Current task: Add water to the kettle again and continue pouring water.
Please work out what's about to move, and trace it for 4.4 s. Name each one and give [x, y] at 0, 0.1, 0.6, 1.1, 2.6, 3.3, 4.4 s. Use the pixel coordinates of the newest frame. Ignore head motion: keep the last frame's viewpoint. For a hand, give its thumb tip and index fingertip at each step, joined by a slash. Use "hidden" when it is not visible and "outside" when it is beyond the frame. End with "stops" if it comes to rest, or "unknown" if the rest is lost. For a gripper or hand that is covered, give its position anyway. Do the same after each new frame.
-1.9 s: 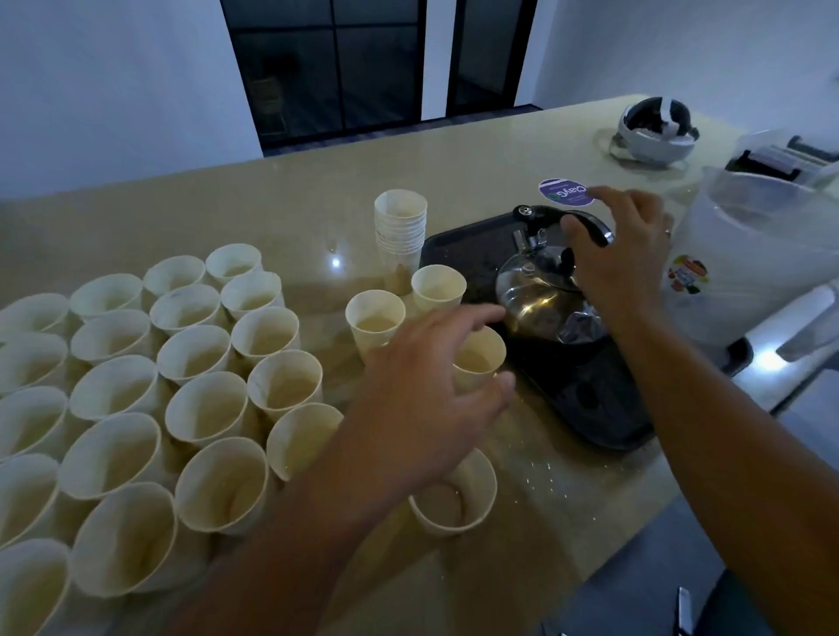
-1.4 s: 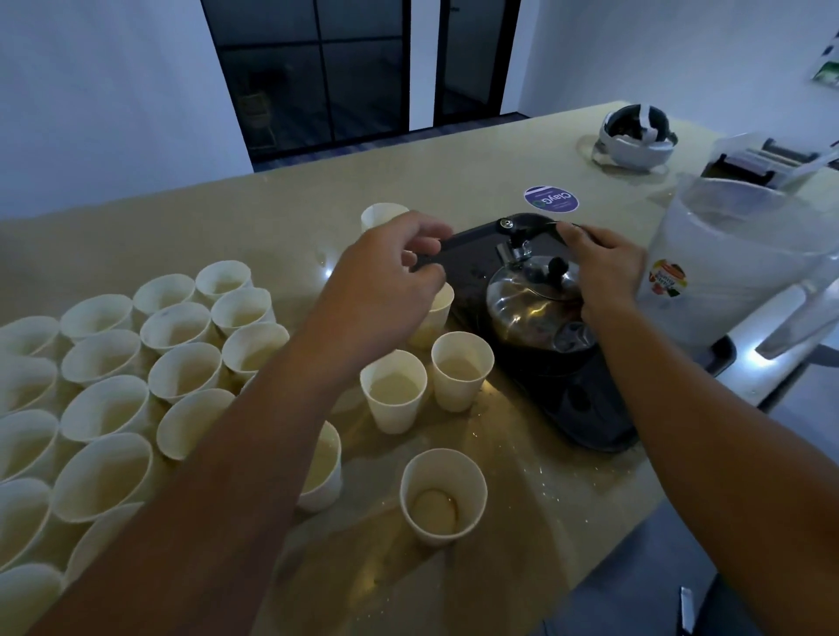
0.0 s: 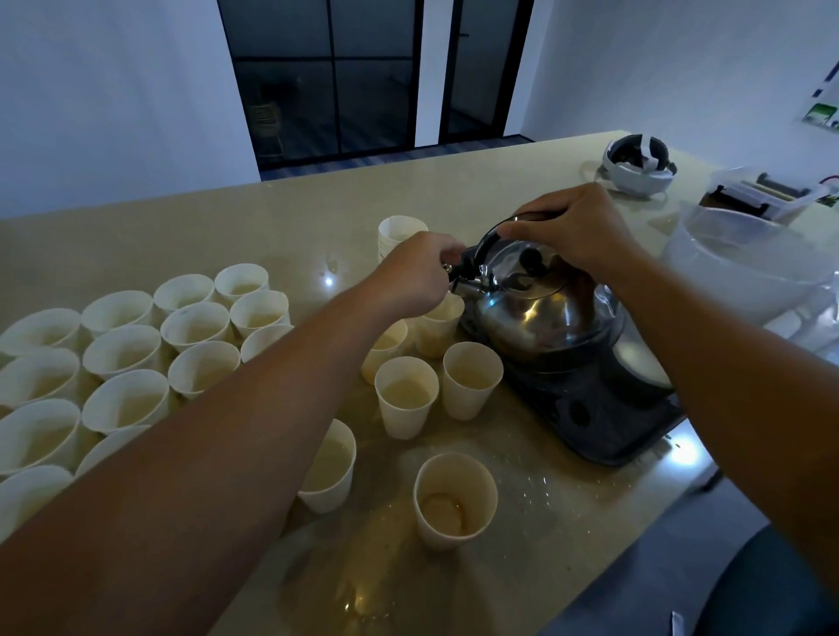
white paper cup: [385, 346] [385, 346] [385, 346] [385, 346] [385, 346] [359, 326] [291, 280]
left hand: [424, 279]/[464, 245] [422, 282]/[461, 249] [424, 275]/[462, 251] [437, 277]/[479, 248] [350, 317]/[342, 320] [337, 310]/[321, 305] [262, 251]/[260, 252]
right hand: [501, 227]/[509, 218] [500, 226]/[508, 217] [505, 230]/[510, 222] [514, 223]/[521, 217] [393, 295]/[400, 297] [393, 305]/[390, 305] [309, 273]/[316, 284]

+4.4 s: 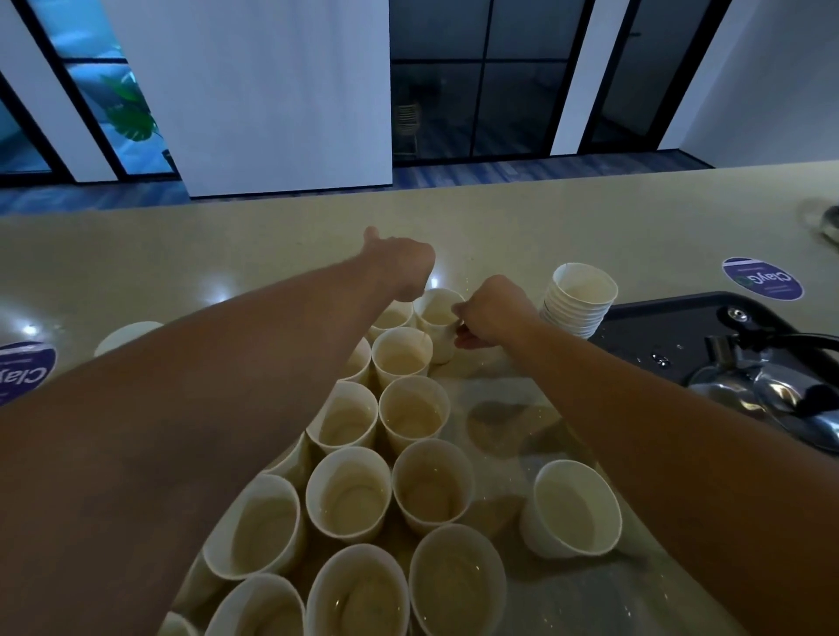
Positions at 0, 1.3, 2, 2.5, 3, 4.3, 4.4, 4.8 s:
white paper cup: hidden [607, 404] [474, 371] [466, 367] [470, 358] stops
white paper cup: [572, 511] [572, 511] [572, 511] [572, 511] [572, 511] [487, 426] [494, 425] [494, 425]
left hand: [411, 278]/[410, 282] [586, 385]/[580, 380] [450, 350]/[441, 324] [451, 335]/[449, 319] [565, 462]/[562, 446] [459, 375]/[470, 371] [481, 379]/[488, 375] [634, 477]/[629, 451]
right hand: [455, 312]/[461, 325] [635, 382]/[622, 384] [505, 354]/[497, 362] [495, 330]/[494, 346] [575, 452]/[568, 454] [499, 374]/[505, 391] [520, 368]/[524, 388] [668, 446]/[655, 457]

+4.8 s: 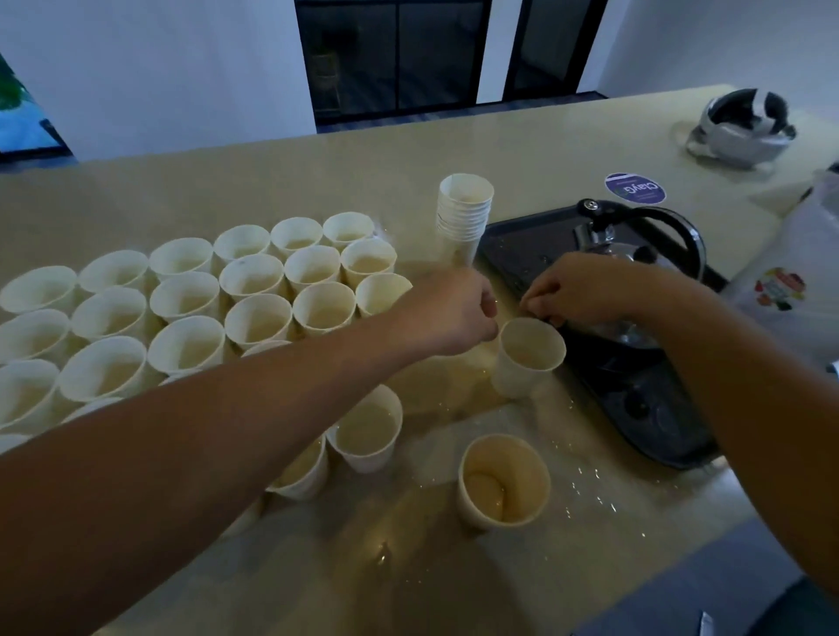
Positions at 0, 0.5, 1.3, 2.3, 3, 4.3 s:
white paper cup: [503, 483] [503, 483] [503, 483] [526, 422] [503, 410] hidden
white paper cup: [528, 355] [501, 363] [406, 354] [412, 367] stops
white paper cup: hidden hidden hidden hidden [525, 419] [552, 369]
left hand: [500, 326]/[499, 310] [477, 345]/[481, 336] [374, 318]/[389, 308] [562, 501]/[509, 364] [532, 450]/[478, 380] [599, 371]/[586, 315]
right hand: [530, 304]/[524, 317] [526, 334]/[509, 341] [430, 325]/[424, 332] [531, 394]/[522, 385] [528, 380]/[523, 388] [652, 214]/[674, 192]

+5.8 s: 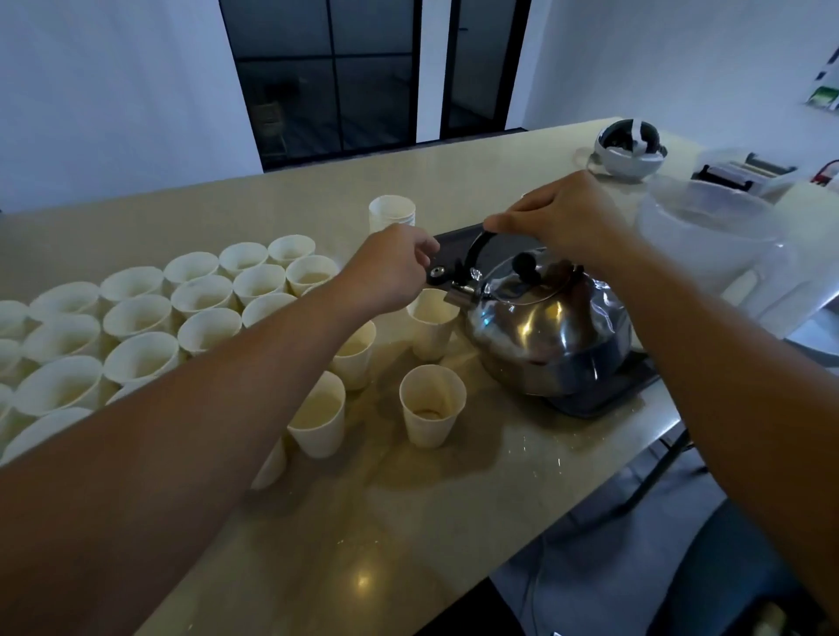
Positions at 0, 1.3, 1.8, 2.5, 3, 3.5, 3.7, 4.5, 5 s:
steel kettle with black handle: [544, 321] [546, 320] [547, 336] [565, 343] [569, 346] [566, 312] [566, 305] [548, 294] [542, 282]
left hand: [408, 267]/[437, 242] [440, 266]/[452, 247] [459, 278]/[465, 273] [470, 324]/[469, 320] [475, 324]/[476, 321] [510, 232]/[517, 224] [529, 252]/[533, 229] [534, 244]/[542, 226] [444, 270]/[448, 264]
right hand: [484, 217]/[496, 218] [490, 214]/[503, 218] [490, 232]/[494, 234] [484, 276]/[482, 267] [497, 271]/[494, 268] [561, 196]/[563, 208] [570, 209]/[577, 212] [579, 208]/[576, 222] [561, 202]/[573, 192]

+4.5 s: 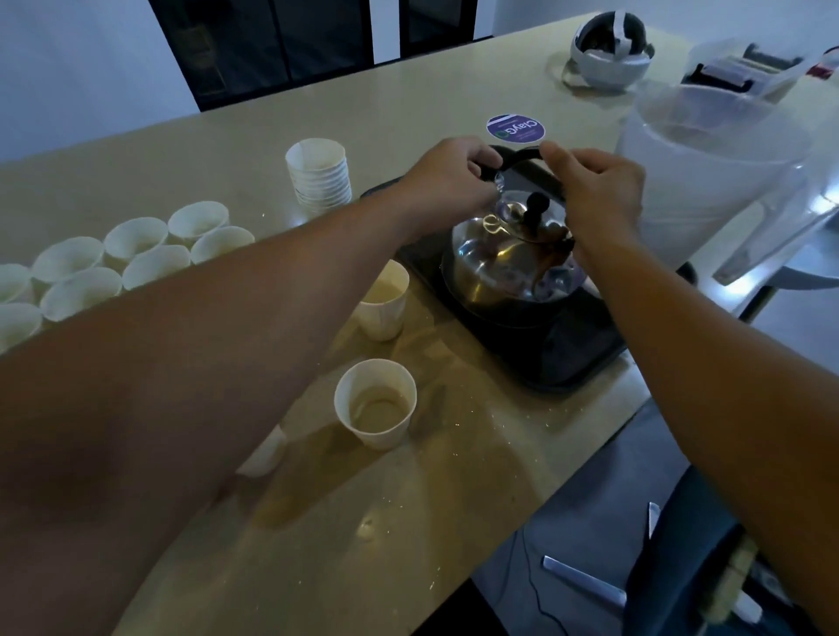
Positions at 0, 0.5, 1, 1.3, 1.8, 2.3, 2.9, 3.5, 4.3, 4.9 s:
steel kettle with black handle: [514, 249] [510, 230] stops
white paper cup: [376, 403] [376, 403] [376, 403] [381, 399] [431, 363] [412, 351] [395, 350] [337, 300] [286, 238] [251, 206]
white paper cup: [383, 299] [383, 299] [383, 294] [370, 301] [354, 349] [334, 392] [309, 408] [294, 392] stops
stack of white paper cups: [319, 177] [319, 177] [319, 177] [319, 177] [319, 177] [319, 177] [319, 177] [319, 177] [297, 157] [192, 95]
left hand: [491, 191]/[501, 165] [383, 233]/[389, 224] [358, 267]/[370, 257] [332, 273]/[341, 273] [319, 309]/[340, 304] [314, 338]/[343, 344] [305, 352]/[332, 350] [277, 231]/[282, 191] [314, 155]/[265, 107] [213, 85]/[112, 11]
right hand: [545, 137]/[543, 157] [521, 132]/[536, 115] [373, 340]/[389, 340] [389, 363]/[394, 379] [453, 326]/[450, 345] [436, 314]/[435, 329] [421, 312]/[422, 336] [369, 266]/[367, 288] [322, 218]/[316, 238] [293, 194]/[283, 208]

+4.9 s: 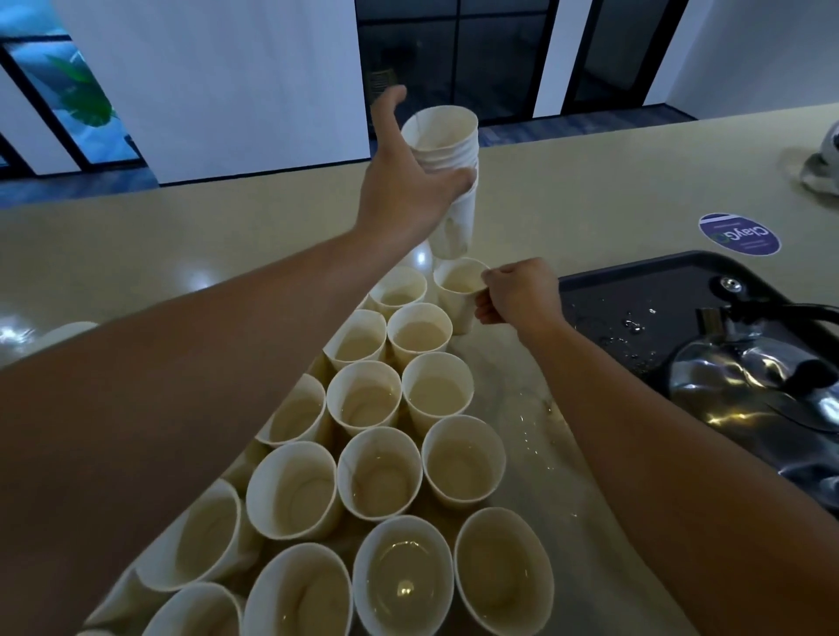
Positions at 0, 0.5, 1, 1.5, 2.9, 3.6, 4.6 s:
stack of white paper cups: [447, 177] [487, 153] [649, 359] [742, 413] [345, 482] [453, 464] [363, 488]
white paper cup: hidden hidden hidden outside [482, 344] [517, 535] [517, 535]
white paper cup: hidden hidden hidden hidden hidden [485, 403] [531, 370]
left hand: [474, 172]/[406, 94] [524, 141]/[453, 78] [741, 385]/[635, 294] outside/[725, 339] [428, 438]/[286, 323] [598, 562]/[460, 354] [461, 526]/[344, 324]
right hand: [494, 279]/[481, 292] [566, 214]/[549, 227] [770, 305]/[727, 346] [834, 378]/[835, 385] [525, 326]/[509, 331] [501, 388]/[537, 478] [575, 352]/[569, 377]

